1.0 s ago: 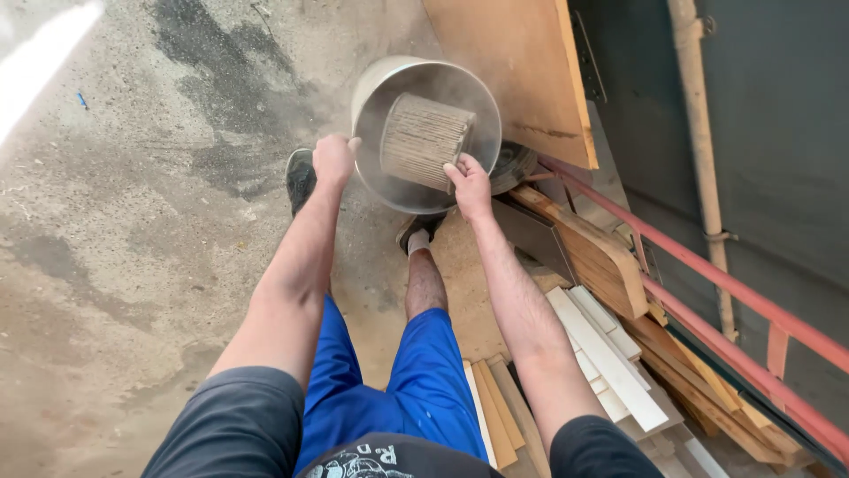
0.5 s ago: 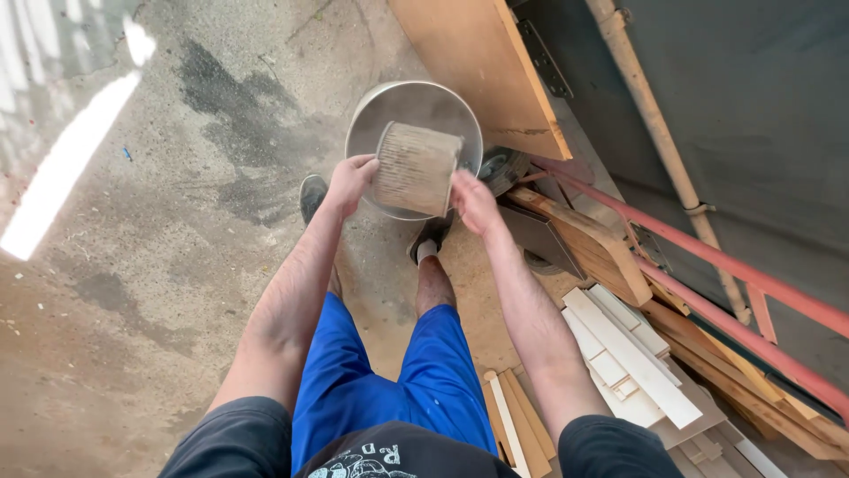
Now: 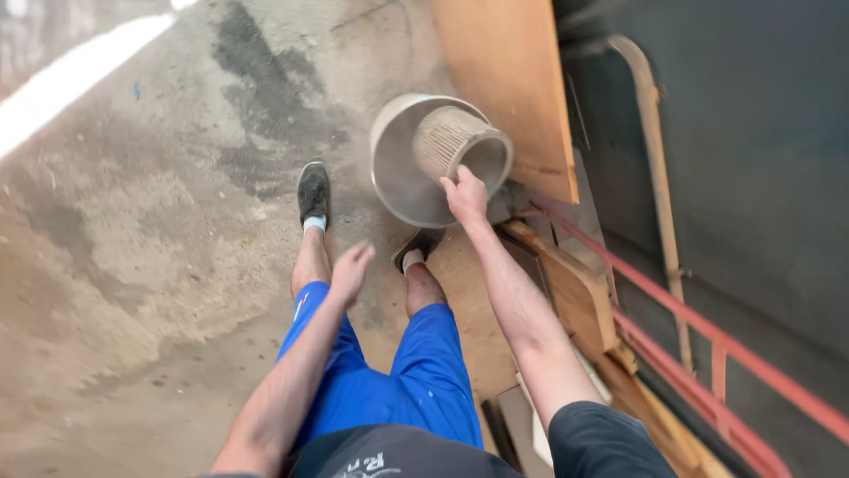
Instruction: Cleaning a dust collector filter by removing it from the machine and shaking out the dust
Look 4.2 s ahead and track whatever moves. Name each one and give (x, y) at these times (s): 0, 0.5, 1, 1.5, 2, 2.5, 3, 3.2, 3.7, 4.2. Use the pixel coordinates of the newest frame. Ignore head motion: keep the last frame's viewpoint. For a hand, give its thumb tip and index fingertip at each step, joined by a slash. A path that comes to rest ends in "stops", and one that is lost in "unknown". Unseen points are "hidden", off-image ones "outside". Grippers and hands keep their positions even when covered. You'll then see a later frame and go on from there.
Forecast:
pleated cylindrical dust filter: (460, 149) (429, 162) (421, 155) (433, 138) (440, 143) (432, 148) (419, 146) (452, 143) (457, 181) (466, 199)
left hand: (372, 247)/(366, 242) (366, 258)/(366, 252) (404, 215)/(395, 203) (399, 213)/(391, 203) (396, 214)/(388, 202) (394, 213)/(387, 198) (397, 213)/(389, 198) (399, 220)/(390, 204) (377, 260)/(376, 246) (432, 289)/(412, 285)
right hand: (439, 179)/(451, 177) (403, 186)/(415, 187) (410, 188)/(419, 182) (418, 162)/(426, 156) (415, 165)/(424, 160) (409, 169)/(416, 164) (408, 176)/(415, 165) (435, 173)/(448, 165) (468, 201)/(475, 192) (486, 198)/(486, 201)

